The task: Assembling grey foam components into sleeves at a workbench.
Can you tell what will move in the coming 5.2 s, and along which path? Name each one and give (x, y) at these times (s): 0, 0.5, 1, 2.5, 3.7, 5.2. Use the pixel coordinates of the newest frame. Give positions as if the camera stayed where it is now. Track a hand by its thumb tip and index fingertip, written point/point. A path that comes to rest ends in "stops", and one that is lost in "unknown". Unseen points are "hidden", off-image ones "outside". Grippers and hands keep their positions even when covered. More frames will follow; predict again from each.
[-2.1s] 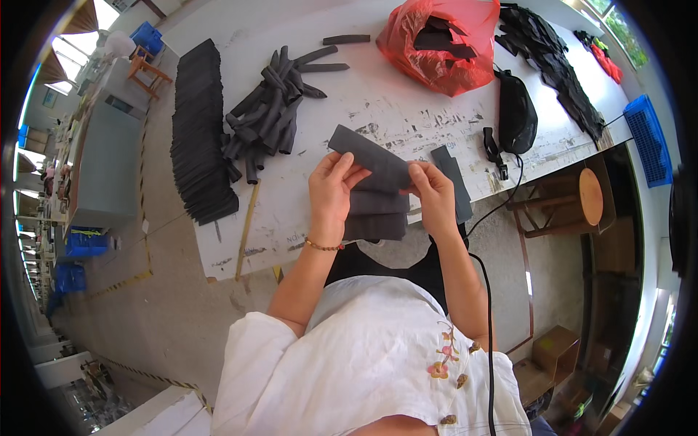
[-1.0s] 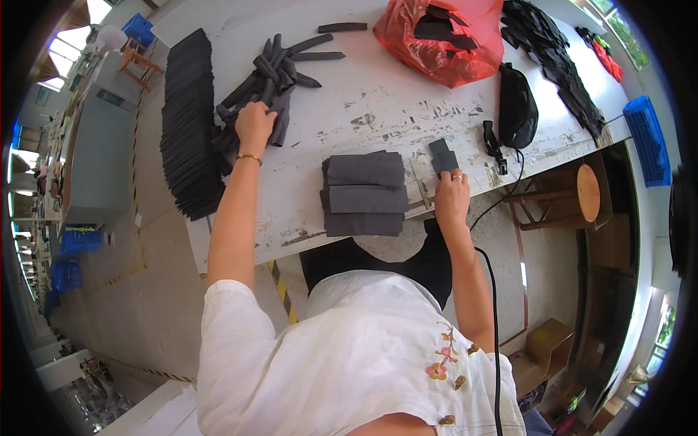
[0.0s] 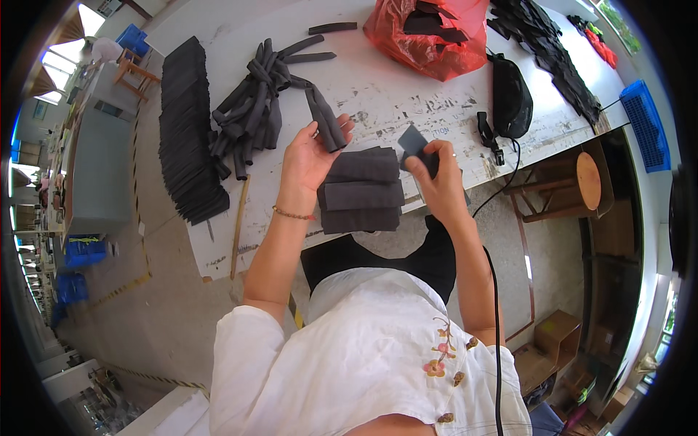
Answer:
grey fabric sleeve: (325, 118) (326, 116) (331, 123) (326, 151) (316, 157) (349, 158)
grey foam strip: (419, 148) (380, 155) (375, 141) hidden hidden hidden
left hand: (317, 122)/(333, 115) (325, 118)/(334, 115) (344, 130)/(336, 119) (332, 129)/(347, 116) (347, 141)/(364, 131) (322, 150)/(326, 155)
right hand: (413, 161)/(430, 151) (387, 175)/(390, 144) (391, 155)/(388, 137) (389, 183)/(396, 176) (382, 178)/(385, 175) (397, 165)/(397, 150)

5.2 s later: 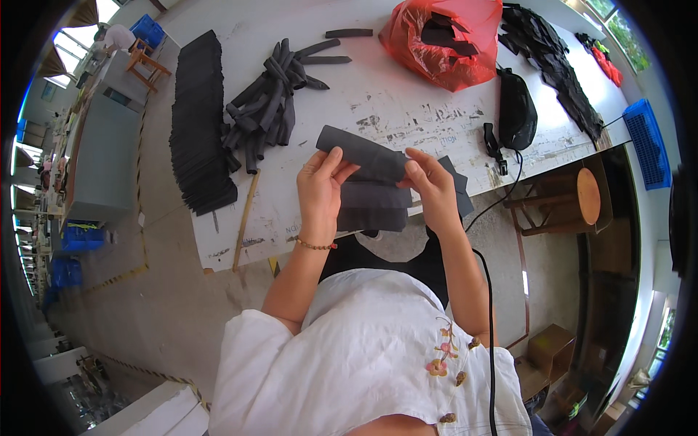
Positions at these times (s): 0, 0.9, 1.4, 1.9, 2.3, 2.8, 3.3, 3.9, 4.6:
grey fabric sleeve: hidden (241, 113) (259, 96) (294, 122) (328, 125) (339, 131) (322, 133) (335, 139) (352, 147)
grey foam strip: (458, 182) (435, 170) (416, 171) (462, 129) (380, 161) (376, 149) (383, 173) hidden hidden
left hand: (335, 147)/(338, 152) (263, 114)/(260, 112) (266, 99)/(262, 103) (294, 120)/(294, 120) (332, 121)/(334, 122) (347, 128)/(349, 123) (352, 127)/(361, 122) (369, 137)/(379, 135) (345, 121)/(360, 117)
right hand: (406, 165)/(405, 152) (449, 183)/(457, 172) (425, 182)/(426, 169) (468, 147)/(468, 124) (385, 181)/(395, 164) (398, 166)/(393, 147) (384, 183)/(385, 156) (379, 176)/(380, 163) (399, 179)/(401, 171)

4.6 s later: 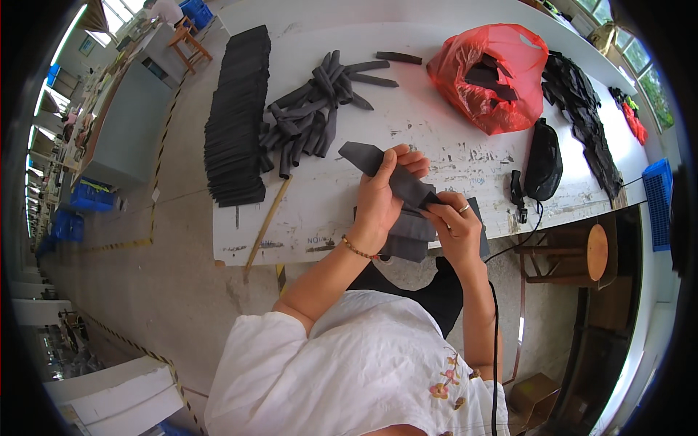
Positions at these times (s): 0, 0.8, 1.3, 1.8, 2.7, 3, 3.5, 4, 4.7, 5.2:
grey fabric sleeve: (387, 174) (386, 175) (382, 166) (416, 174) (394, 247) (391, 244) (396, 247) stops
grey fabric sleeve: hidden hidden hidden hidden hidden hidden (271, 121) (269, 115) (350, 159) (350, 159)
grey foam strip: (479, 223) (479, 223) (479, 223) (479, 223) (479, 223) (479, 223) (462, 211) (468, 209) (486, 225) (534, 233)
left hand: (390, 150)/(404, 149) (400, 166)/(417, 163) (385, 150)/(407, 146) (365, 144)/(388, 139) (364, 240)/(357, 242) (360, 238)/(348, 236) (287, 121)/(272, 129) (271, 120)/(273, 121) (397, 153)/(390, 136) (465, 233)/(474, 213)
right hand: (429, 215)/(432, 208) (424, 208)/(427, 202) (414, 199)/(421, 193) (444, 197)/(446, 196) (427, 246)/(434, 239) (425, 242)/(435, 235) (463, 228)/(468, 221) (462, 224)/(465, 220) (479, 242)/(482, 239) (489, 226)/(496, 224)

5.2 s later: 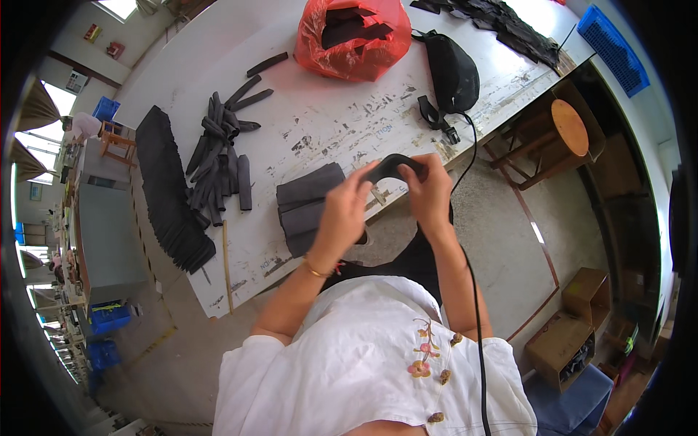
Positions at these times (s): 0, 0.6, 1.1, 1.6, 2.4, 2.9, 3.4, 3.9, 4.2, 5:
grey fabric sleeve: (244, 182) (244, 182) (244, 182) (224, 170) (263, 153) (268, 154) (267, 162) (256, 175) (262, 174) (269, 170)
grey foam strip: (393, 165) (382, 167) (385, 151) (384, 133) (288, 183) (284, 180) (284, 175) hidden hidden hidden
left hand: (374, 193)/(374, 168) (356, 174)/(360, 154) (269, 153)/(255, 153) (238, 171)/(237, 174) (269, 145)/(278, 143) (278, 146)/(285, 143) (283, 156)/(284, 150) (288, 156)/(302, 153) (291, 154)/(306, 151) (286, 152)/(302, 141)
right hand: (405, 169)/(413, 162) (402, 173)/(420, 151) (412, 165)/(411, 143) (416, 146)/(412, 134) (335, 196)/(333, 167) (337, 183)/(332, 165) (340, 174)/(329, 162) (330, 201)/(327, 180) (333, 197)/(330, 182) (333, 183)/(331, 177)

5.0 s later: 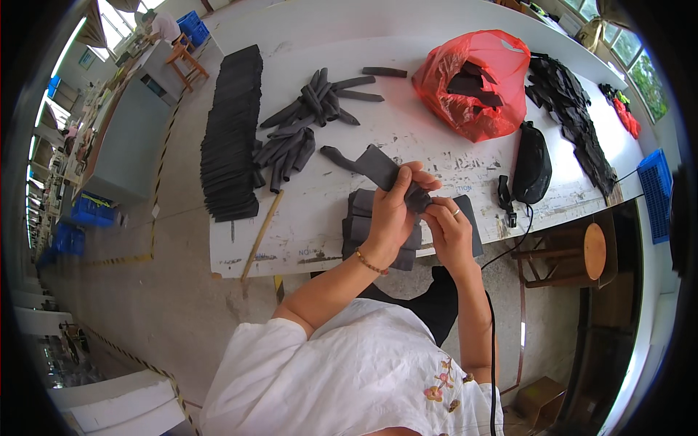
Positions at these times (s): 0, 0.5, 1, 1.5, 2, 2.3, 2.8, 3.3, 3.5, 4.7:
grey fabric sleeve: (390, 177) (386, 176) (387, 177) (405, 191) (387, 205) stops
grey fabric sleeve: (337, 157) (337, 157) (337, 157) (337, 157) (337, 157) (337, 157) (337, 149) (343, 145) (355, 156) (369, 168)
grey foam strip: (470, 221) (470, 221) (470, 221) (470, 221) (470, 221) (459, 204) (461, 207) (449, 193) (419, 198) (401, 191)
left hand: (403, 169)/(419, 166) (399, 168)/(414, 166) (386, 160)/(406, 156) (375, 161)/(383, 156) (341, 170)/(342, 166) (316, 144)/(314, 152) (330, 152)/(335, 152) (333, 146)/(339, 144) (347, 148)/(351, 147) (381, 162)/(374, 153)
right hand: (424, 215)/(428, 210) (418, 214)/(420, 208) (417, 205)/(418, 205) (435, 206)/(437, 206) (416, 202)/(420, 204) (448, 215)/(455, 212) (463, 226)/(464, 224) (443, 207)/(453, 207) (413, 216)/(426, 207) (415, 205)/(413, 190)

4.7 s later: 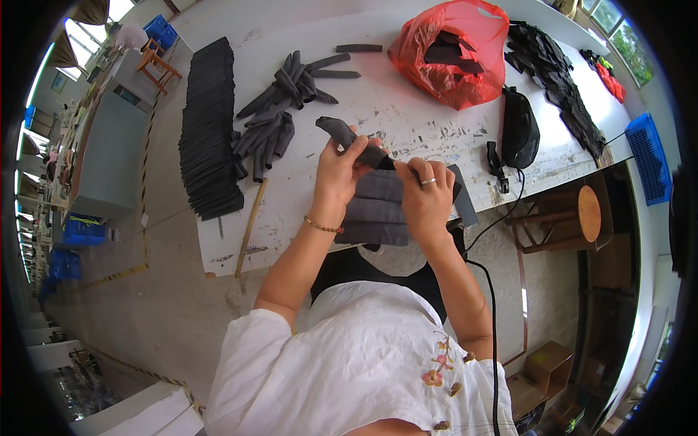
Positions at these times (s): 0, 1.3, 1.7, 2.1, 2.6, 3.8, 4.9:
grey fabric sleeve: (351, 142) (340, 133) (340, 152) (343, 151) (352, 154) (344, 148) (387, 151)
left hand: (364, 137)/(355, 130) (384, 147)/(397, 150) (359, 127)/(368, 133) (379, 140)/(390, 148) (364, 129)/(380, 125) (337, 130)/(359, 120) (336, 130)/(357, 123)
right hand: (403, 178)/(400, 163) (394, 195)/(396, 188) (400, 202)/(405, 196) (396, 195)/(400, 188) (412, 185)/(415, 181) (411, 175)/(411, 178) (410, 180)/(405, 163)

